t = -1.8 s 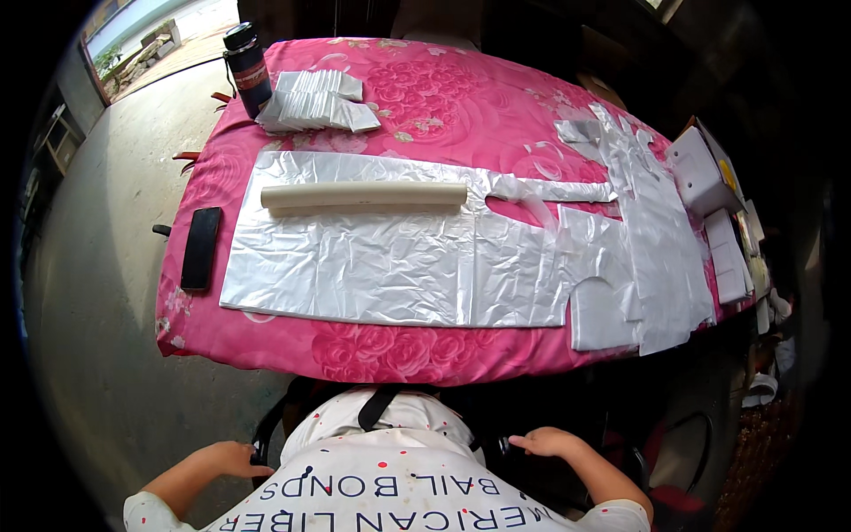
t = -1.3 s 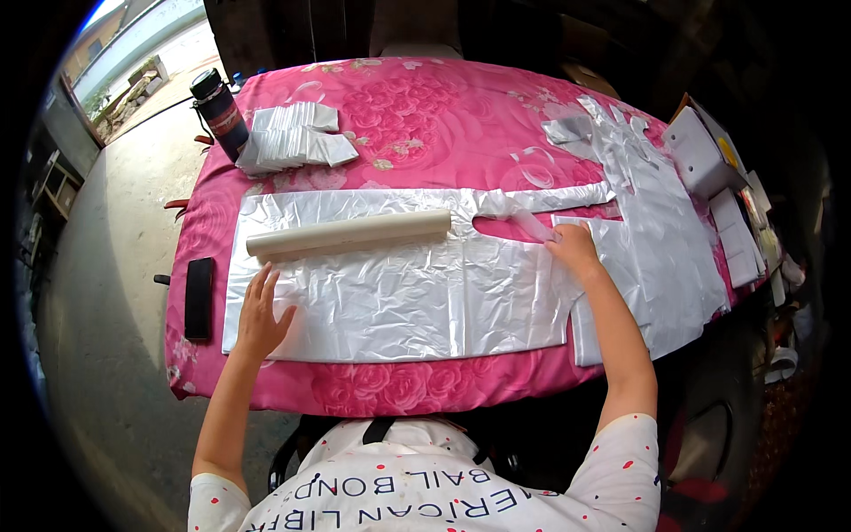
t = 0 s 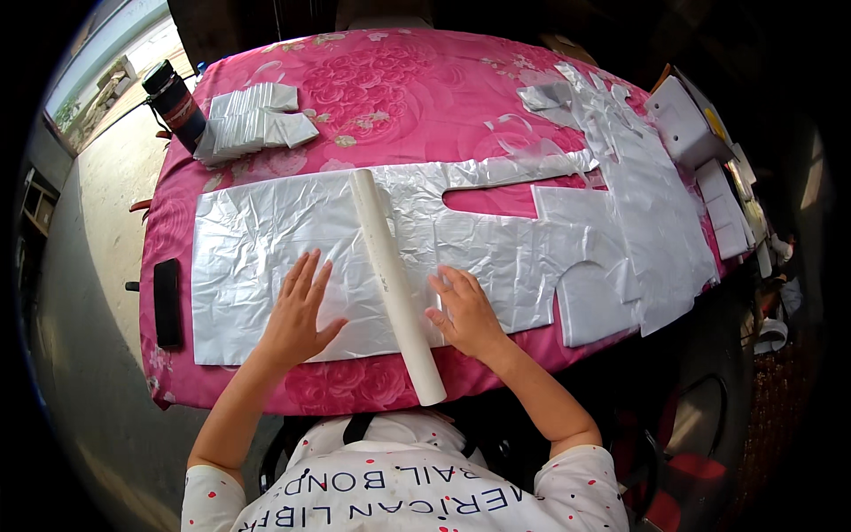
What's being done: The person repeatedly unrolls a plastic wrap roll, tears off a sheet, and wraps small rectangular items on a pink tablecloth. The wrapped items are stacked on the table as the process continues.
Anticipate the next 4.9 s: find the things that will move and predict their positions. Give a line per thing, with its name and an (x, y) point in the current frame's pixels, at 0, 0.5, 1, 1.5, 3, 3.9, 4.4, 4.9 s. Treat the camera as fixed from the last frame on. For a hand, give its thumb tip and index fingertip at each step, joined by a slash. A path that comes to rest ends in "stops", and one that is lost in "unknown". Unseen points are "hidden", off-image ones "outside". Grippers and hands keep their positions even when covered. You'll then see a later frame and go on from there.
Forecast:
white plastic tube: (395, 285) (413, 283) (418, 281) (423, 285) (431, 288) (427, 288) stops
translucent plastic bag: hidden (579, 263) (499, 270) (349, 293) (383, 286) (387, 267) (394, 255) (406, 256)
left hand: (345, 323)/(328, 263) (439, 329)/(437, 278) (443, 305)/(443, 279) (245, 295)/(248, 289) (240, 274)/(234, 282) (412, 312)/(407, 273) stops
right hand: (427, 314)/(436, 273) (608, 263)/(610, 253) (455, 315)/(468, 309) (424, 370)/(459, 349) (559, 276)/(560, 278) (433, 400)/(459, 397) (409, 198)/(424, 175) (615, 147)/(597, 139)

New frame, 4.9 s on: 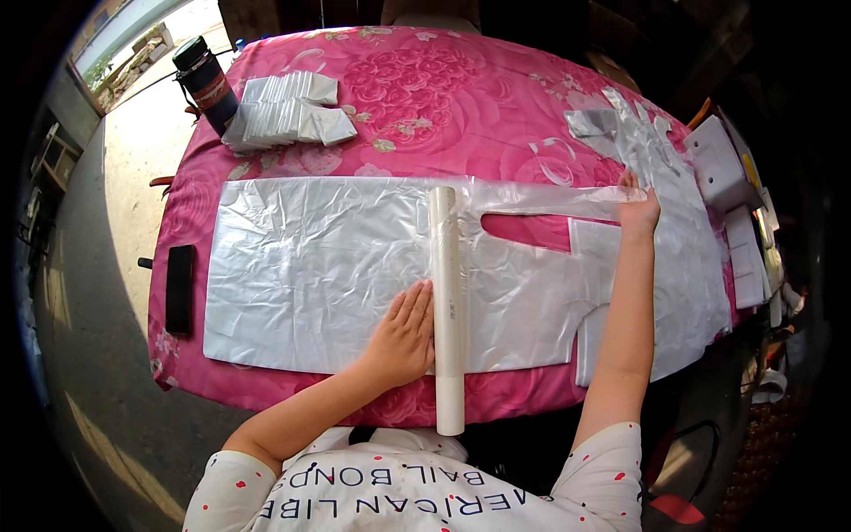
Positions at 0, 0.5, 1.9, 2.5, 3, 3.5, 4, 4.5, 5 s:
white plastic tube: (448, 309) (448, 309) (397, 301) (274, 300) (247, 298) (304, 276) (300, 273) (338, 270) (337, 357)
translucent plastic bag: (432, 273) (409, 259) (362, 274) (265, 281) (239, 278) (286, 258) (295, 255) (335, 250) (345, 336)
left hand: (431, 338)/(432, 294) (435, 337)/(434, 295) (333, 212)/(347, 207) (228, 392)/(230, 378) (268, 402)/(241, 366) (314, 410)/(308, 384) (317, 396)/(315, 381) (296, 360)/(338, 358) (305, 427)/(308, 422)
right hand: (654, 187)/(637, 175) (433, 45)/(403, 34) (359, 359)/(346, 312) (258, 338)/(239, 305) (223, 301)/(248, 249) (252, 291)/(270, 255) (304, 368)/(304, 344) (308, 386)/(319, 351) (419, 245)/(422, 241)

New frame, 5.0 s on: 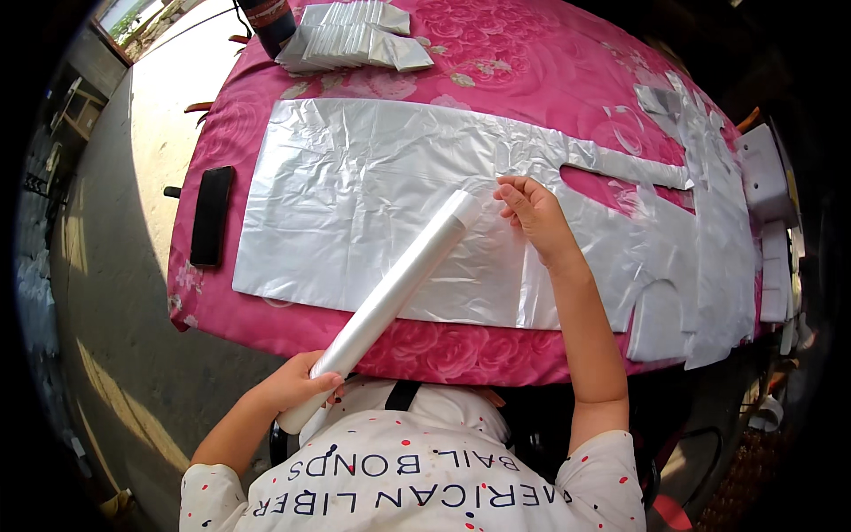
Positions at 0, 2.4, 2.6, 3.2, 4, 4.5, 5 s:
white plastic tube: (387, 301) (447, 241) (447, 241) (573, 192) (473, 145) stops
translucent plastic bag: (406, 277) (450, 204) (452, 207) (464, 213) (453, 241) (453, 255) (454, 272)
right hand: (500, 185)/(497, 183) (502, 125)/(521, 112) (470, 226)/(473, 192) (582, 223)/(595, 193) (494, 168)/(484, 139) (468, 300)/(448, 277) (468, 282)/(457, 267)

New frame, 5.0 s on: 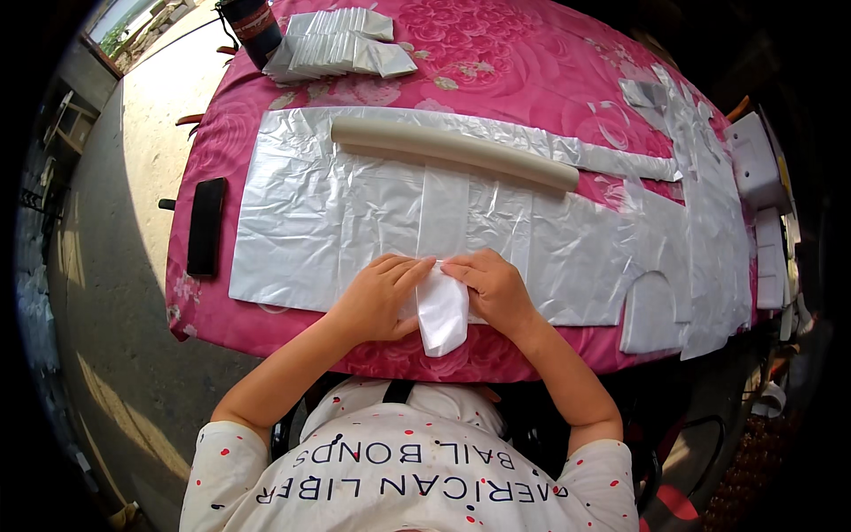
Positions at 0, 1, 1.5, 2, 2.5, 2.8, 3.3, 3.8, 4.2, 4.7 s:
white plastic tube: (457, 149) (457, 149) (457, 149) (457, 149) (457, 149) (457, 149) (457, 149) (457, 149) (457, 149) (475, 186)
translucent plastic bag: (443, 273) (446, 220) (444, 232) (444, 223) (443, 224) (425, 223) (335, 359) (414, 71) (411, 66) (412, 63)
left hand: (422, 313)/(433, 258) (428, 258)/(437, 223) (424, 255)/(417, 213) (445, 235)/(434, 183) (462, 260)/(429, 190) (372, 342)/(385, 335) (334, 383)/(338, 379) (340, 360)/(339, 339) (337, 349)/(342, 332) (432, 293)/(437, 242)
right hand: (457, 282)/(445, 267) (475, 237)/(455, 211) (463, 247)/(459, 241) (464, 224)/(466, 235) (471, 250)/(485, 226) (390, 240)/(398, 194) (333, 379)/(316, 356) (422, 68)/(421, 70) (415, 81)/(435, 56) (521, 264)/(531, 228)

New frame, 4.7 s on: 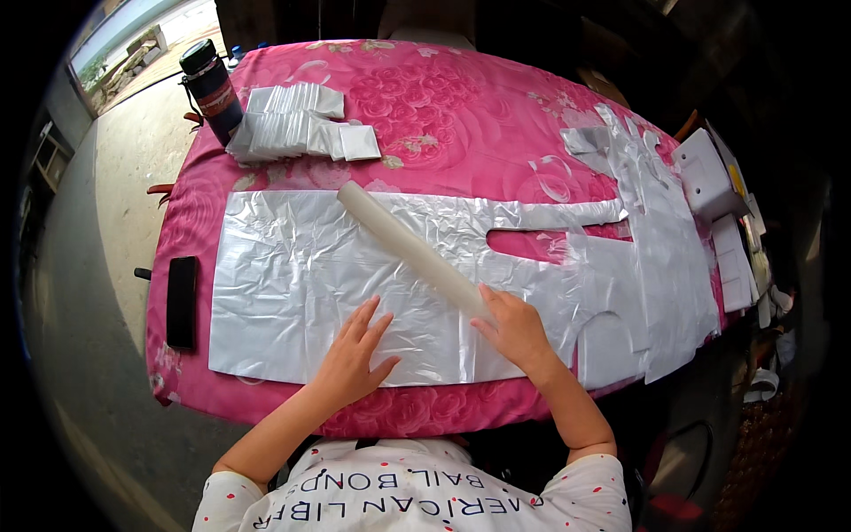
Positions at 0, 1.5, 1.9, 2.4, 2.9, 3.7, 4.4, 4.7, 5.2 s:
white plastic tube: (425, 261) (448, 303) (442, 312) (472, 314) stops
translucent plastic bag: hidden (444, 336) (369, 316) (367, 328) (379, 299) (414, 298) (418, 283) (391, 278) (375, 300)
left hand: (393, 361)/(393, 316) (394, 339)/(398, 334) (286, 299)/(290, 296) (311, 308)/(315, 302) (263, 264)/(268, 241) (455, 347)/(458, 307) (458, 349)/(459, 313) (461, 341)/(462, 309) (374, 345)/(388, 329)
right hand: (474, 327)/(481, 292) (409, 425)/(407, 379) (434, 418)/(465, 409) (470, 409)/(498, 402) (463, 412)/(486, 411) (485, 374)/(491, 377) (440, 182)/(447, 143) (277, 309)/(280, 262) (362, 259)/(365, 243)

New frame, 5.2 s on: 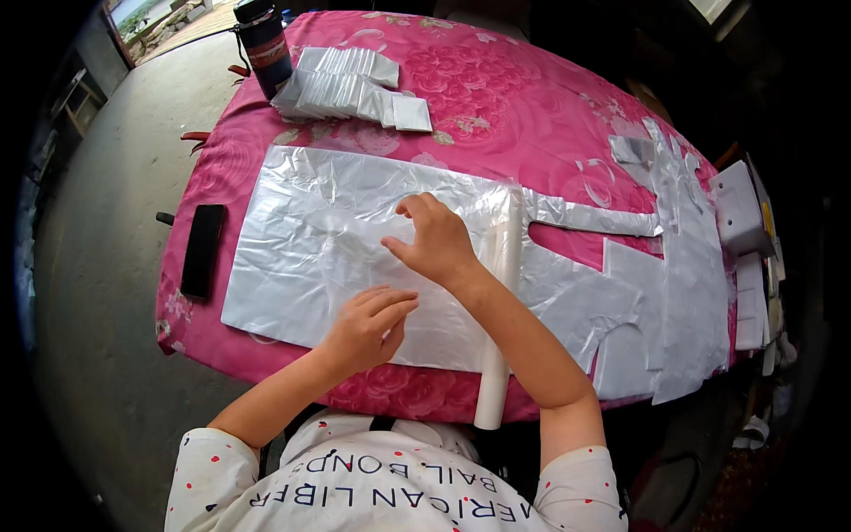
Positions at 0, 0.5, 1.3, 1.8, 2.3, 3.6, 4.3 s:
white plastic tube: (503, 306) (503, 306) (460, 296) (344, 282) (279, 264) (343, 264) (368, 277)
translucent plastic bag: (406, 273) (412, 278) (416, 274) (336, 262) (278, 241) (348, 239) (374, 253)
left hand: (397, 319)/(415, 303) (340, 298)/(341, 279) (247, 303)/(250, 286) (244, 361)/(243, 343) (289, 375)/(243, 329) (337, 416)/(355, 386) (312, 364)/(378, 384)
right hand: (397, 229)/(403, 213) (558, 198)/(554, 200) (413, 386)/(404, 330) (353, 305)/(338, 263) (245, 249)/(241, 211) (347, 348)/(335, 321) (347, 379)/(343, 353)

